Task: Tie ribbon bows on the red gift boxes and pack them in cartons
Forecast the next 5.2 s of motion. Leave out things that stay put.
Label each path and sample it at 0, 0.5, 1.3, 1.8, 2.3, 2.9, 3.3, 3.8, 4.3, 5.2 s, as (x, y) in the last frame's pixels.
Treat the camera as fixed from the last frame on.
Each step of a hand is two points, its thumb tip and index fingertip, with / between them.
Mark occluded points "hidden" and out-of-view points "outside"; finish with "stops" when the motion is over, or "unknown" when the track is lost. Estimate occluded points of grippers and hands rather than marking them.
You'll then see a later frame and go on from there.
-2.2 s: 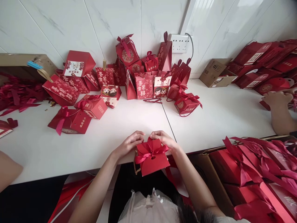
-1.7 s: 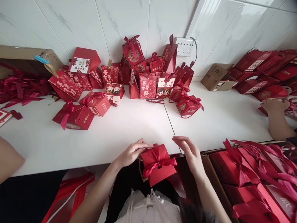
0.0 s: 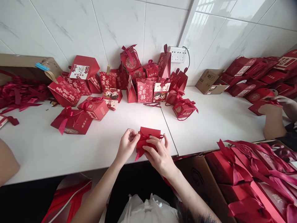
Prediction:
left hand: (139, 134)/(135, 137) (147, 138)/(148, 138) (148, 138)/(148, 138) (148, 137)/(149, 138) (148, 137)/(149, 138) (148, 137)/(149, 138) (149, 137)/(149, 139) (149, 137)/(149, 139) (150, 137)/(150, 138) (140, 131)/(133, 141)
right hand: (147, 150)/(143, 148) (147, 154)/(144, 154) (155, 149)/(155, 159) (156, 153)/(161, 161) (159, 156)/(163, 163) (148, 165)/(145, 176) (140, 152)/(137, 167) (138, 155)/(136, 170) (147, 158)/(152, 169) (157, 132)/(162, 140)

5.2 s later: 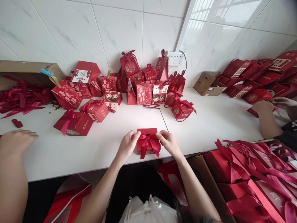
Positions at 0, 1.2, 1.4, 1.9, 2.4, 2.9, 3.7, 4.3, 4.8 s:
left hand: (140, 132)/(133, 141) (140, 136)/(136, 144) (138, 135)/(136, 137) (148, 138)/(148, 138) (148, 138)/(149, 139) (149, 137)/(149, 139) (140, 135)/(135, 144) stops
right hand: (156, 132)/(160, 140) (140, 157)/(137, 146) (145, 153)/(142, 152) (145, 157)/(143, 157) (141, 162)/(140, 164) (153, 135)/(156, 135) (157, 132)/(161, 139) (145, 157)/(150, 137) (146, 156)/(144, 157)

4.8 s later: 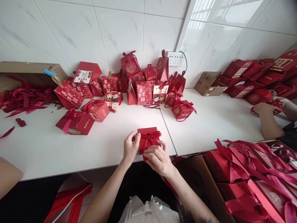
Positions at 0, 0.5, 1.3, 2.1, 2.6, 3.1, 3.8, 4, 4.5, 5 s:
red gift box with ribbon bow and gold cord handle: (148, 141) (149, 141) (150, 141) (133, 143) (131, 145) (139, 150) (157, 161) (162, 163) (171, 167) (181, 172)
left hand: (139, 134)/(134, 142) (147, 137)/(139, 131) (142, 133)/(140, 136) (134, 155)/(133, 159) (135, 162)/(134, 167) (141, 172)/(140, 179) (166, 191)/(165, 196) (172, 197)/(171, 203) (180, 205)/(178, 211) (188, 212)/(190, 217)
right hand: (146, 155)/(144, 156) (144, 158)/(143, 159) (153, 150)/(159, 125) (134, 158)/(148, 125) (135, 163)/(151, 126) (140, 172)/(162, 128) (156, 184)/(187, 140) (160, 185)/(191, 144) (167, 184)/(203, 151) (177, 190)/(221, 162)

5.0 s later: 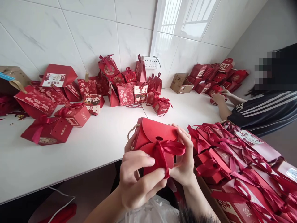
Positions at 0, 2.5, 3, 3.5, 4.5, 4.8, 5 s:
red gift box with ribbon bow and gold cord handle: (155, 145) (213, 164) hidden hidden hidden hidden hidden
red gift box with gold emblem and pinkish-red ribbon: (48, 131) (48, 131) (48, 131) (44, 137) (101, 143) (115, 142) (116, 142)
left hand: (161, 168)/(162, 171) (200, 167)/(210, 161) (92, 136)/(78, 130) (55, 145)/(26, 144) (111, 156)/(87, 148) (109, 157)/(106, 151) (109, 158)/(106, 152)

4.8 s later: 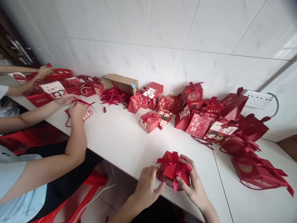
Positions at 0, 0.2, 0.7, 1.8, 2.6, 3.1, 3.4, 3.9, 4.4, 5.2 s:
red gift box with gold emblem and pinkish-red ribbon: (174, 171) (174, 171) (173, 168) (176, 170) (181, 170) (191, 176) (189, 177) (179, 174) (179, 175) (176, 174)
left hand: (162, 181)/(163, 173) (161, 181)/(163, 173) (160, 179)/(162, 172) (165, 163)/(159, 172) (146, 137)/(139, 145) (196, 137)/(203, 136) (150, 120)/(144, 137) (172, 170)/(167, 168) (170, 167)/(160, 174) (166, 169)/(154, 176)
right hand: (178, 173)/(178, 159) (178, 174)/(178, 160) (176, 174)/(177, 158) (189, 179)/(183, 192) (264, 191)/(264, 208) (223, 140)/(205, 133) outside (187, 176)/(189, 179) (197, 182)/(195, 188) (192, 181)/(192, 187)

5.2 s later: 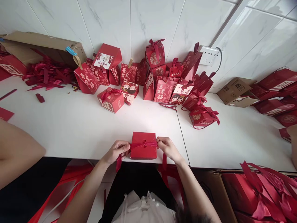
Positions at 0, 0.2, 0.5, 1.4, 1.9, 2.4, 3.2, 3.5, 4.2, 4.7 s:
red gift box with gold emblem and pinkish-red ribbon: (143, 146) (144, 147) (143, 147) (145, 148) (146, 147) (145, 147) (143, 149) (141, 150) (140, 152) (140, 153)
left hand: (131, 145)/(123, 155) (133, 147)/(125, 157) (132, 148)/(125, 157) (142, 140)/(140, 139) (142, 138)/(138, 142) (139, 147)/(136, 154) (144, 136)/(148, 137) (143, 138)/(147, 140) stops
right hand: (158, 145)/(159, 149) (159, 146)/(159, 152) (159, 148)/(159, 154) (146, 141)/(146, 140) (148, 141)/(144, 140) (146, 140)/(143, 139) (146, 142)/(143, 143) (144, 142)/(145, 144) (144, 144)/(146, 147) (145, 144)/(146, 146)

